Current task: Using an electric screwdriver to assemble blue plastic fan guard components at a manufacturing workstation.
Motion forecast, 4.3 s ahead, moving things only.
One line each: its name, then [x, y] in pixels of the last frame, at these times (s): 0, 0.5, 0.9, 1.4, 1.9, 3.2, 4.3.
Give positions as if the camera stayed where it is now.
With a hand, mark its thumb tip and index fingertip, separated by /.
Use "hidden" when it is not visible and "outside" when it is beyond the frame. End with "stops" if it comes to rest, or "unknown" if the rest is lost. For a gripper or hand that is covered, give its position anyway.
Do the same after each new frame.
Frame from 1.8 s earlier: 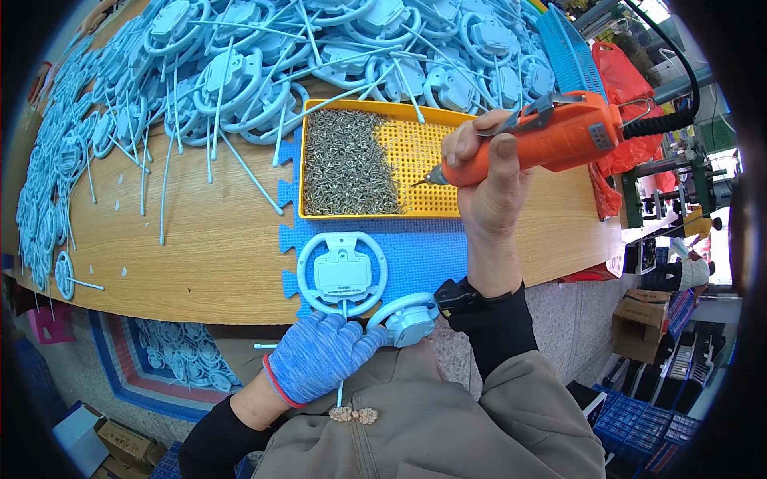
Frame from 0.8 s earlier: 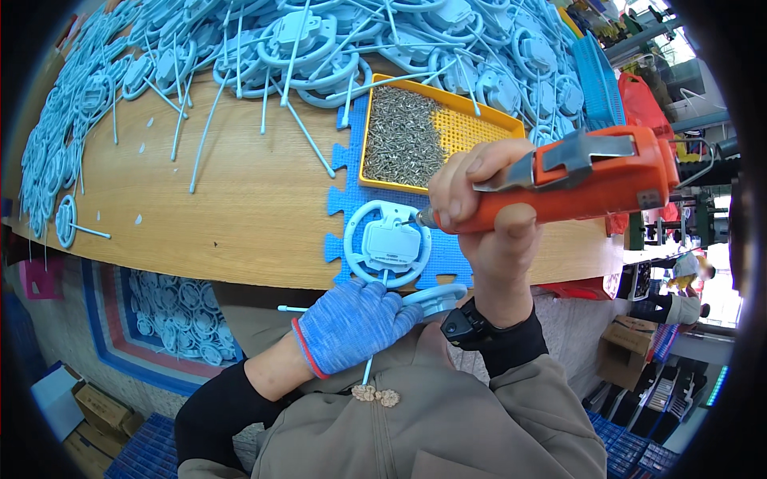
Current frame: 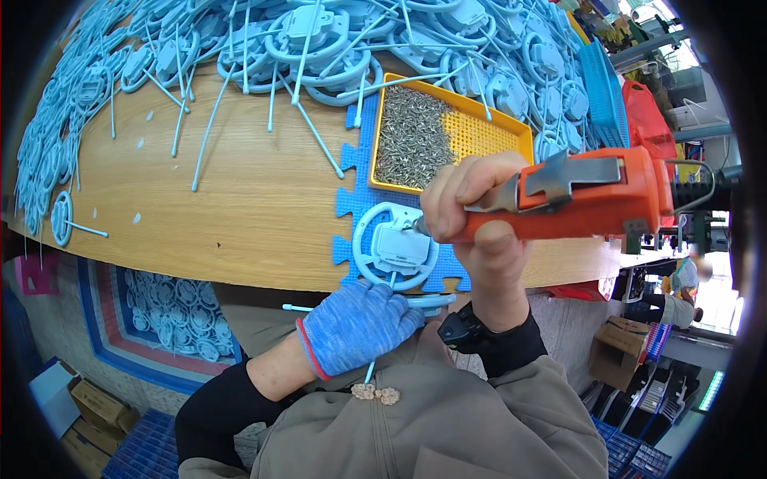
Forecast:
orange electric screwdriver: [561, 198] [593, 212] [608, 173] [590, 160] [584, 153] [556, 194] [566, 196]
left hand: [399, 323]/[416, 310] [407, 297]/[412, 268] [406, 301]/[411, 277] [402, 303]/[408, 285] [404, 301]/[407, 283] [406, 307]/[412, 287] [374, 261]/[377, 233]
right hand: [495, 238]/[464, 182] [611, 249]/[544, 178] [593, 171]/[569, 147] [564, 160]/[546, 141] [552, 150]/[539, 142] [460, 235]/[477, 186] [538, 248]/[517, 203]

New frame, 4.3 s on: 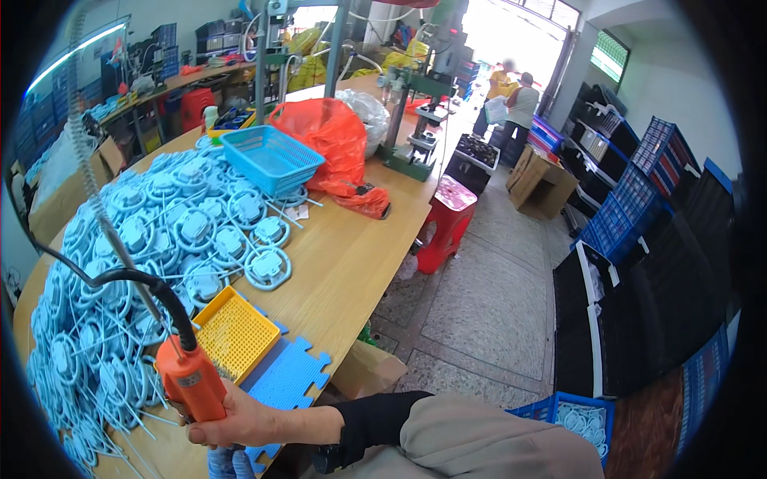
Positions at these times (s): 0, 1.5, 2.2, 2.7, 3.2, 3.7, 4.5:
orange electric screwdriver: [192, 381] [232, 384] [230, 360] [210, 356] [144, 417] [140, 421] [141, 392]
blue plastic fan guard: hidden hidden hidden [180, 467] [195, 472] [193, 477] outside
blue plastic fan guard: hidden hidden hidden [194, 448] [209, 454] stops
blue plastic fan guard: hidden hidden hidden [135, 425] outside stops
left hand: [239, 452]/[230, 439] [266, 443]/[250, 437] [140, 389]/[125, 355] [198, 472]/[177, 447] [215, 472]/[181, 455] [211, 475]/[182, 465] [192, 475]/[166, 468]
right hand: [185, 427]/[183, 411] [223, 441]/[209, 418] [233, 392]/[222, 378] [212, 374]/[202, 364] [155, 448]/[143, 430] [155, 464]/[143, 443] [145, 412]/[142, 403]

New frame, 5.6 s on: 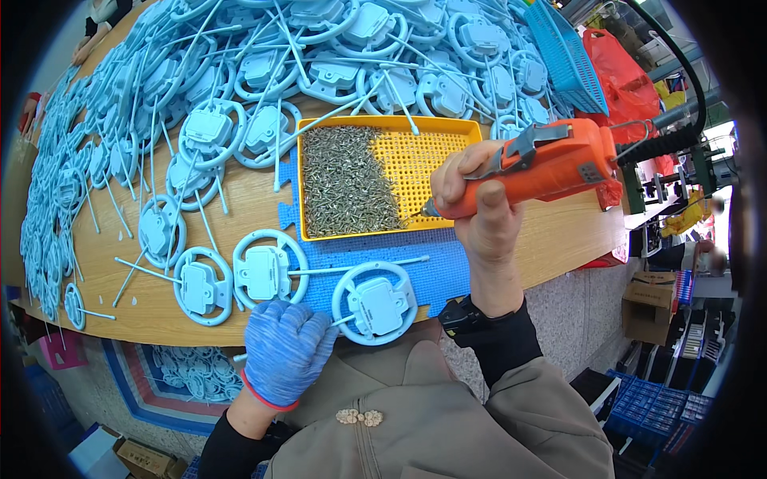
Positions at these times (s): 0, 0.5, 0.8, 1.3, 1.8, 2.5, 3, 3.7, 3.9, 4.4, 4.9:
orange electric screwdriver: [530, 170] [583, 259] [550, 302] [535, 296] [533, 265] [522, 313] [604, 310] [562, 295] [559, 298] [541, 302] [532, 226]
blue plastic fan guard: [374, 304] [387, 288] [389, 288] [384, 290] [354, 302] [380, 293] [396, 287] [389, 289] [390, 288] [385, 286] [380, 290]
left hand: [327, 331]/[324, 320] [399, 314]/[385, 270] [405, 310]/[385, 267] [389, 319]/[375, 263] [375, 297]/[391, 279] [393, 322]/[408, 304] [406, 316]/[398, 268] [403, 309]/[388, 265] [405, 311]/[390, 265] [400, 313]/[381, 262] [333, 299]/[346, 265]
right hand: [493, 193]/[462, 162] [594, 315]/[521, 222] [508, 368]/[468, 275] [445, 341]/[450, 287] [483, 373]/[480, 296] [481, 410]/[487, 346] [538, 361]/[508, 289] [528, 351]/[474, 270] [519, 358]/[470, 274] [460, 360]/[439, 279] [482, 296]/[495, 214]

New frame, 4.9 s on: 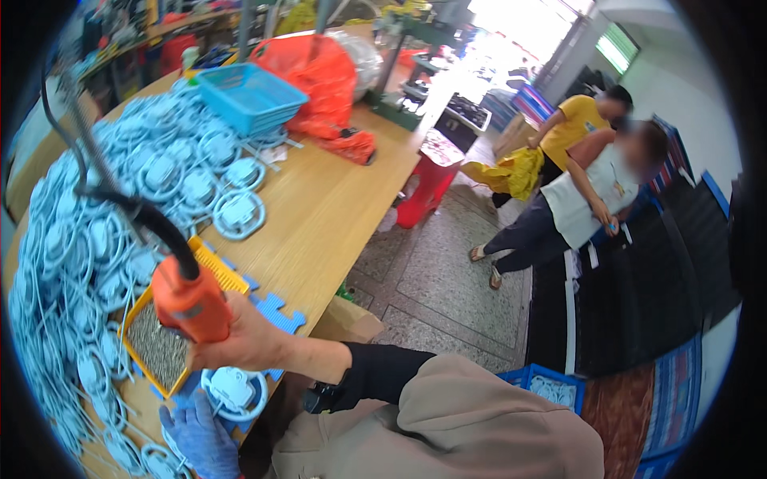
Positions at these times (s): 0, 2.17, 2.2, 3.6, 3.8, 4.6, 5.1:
orange electric screwdriver: [192, 302] [183, 275] [183, 276] [177, 368] [178, 353] [219, 280] [214, 281]
blue plastic fan guard: [162, 463] [216, 404] [216, 405] [215, 399] [222, 411] hidden hidden
blue plastic fan guard: [122, 449] [122, 449] [122, 449] [122, 449] [122, 449] [128, 440] [143, 439]
left hand: [215, 415]/[198, 391] [241, 416]/[198, 383] [241, 415]/[198, 384] [231, 398]/[188, 376] [236, 408]/[193, 385] [130, 438]/[105, 431] [151, 436]/[113, 430]
right hand: [188, 365]/[169, 318] [181, 309]/[176, 288] [180, 309]/[176, 291] [184, 419]/[177, 385] [189, 384]/[182, 364] [211, 298]/[179, 278] [171, 319]/[147, 296]

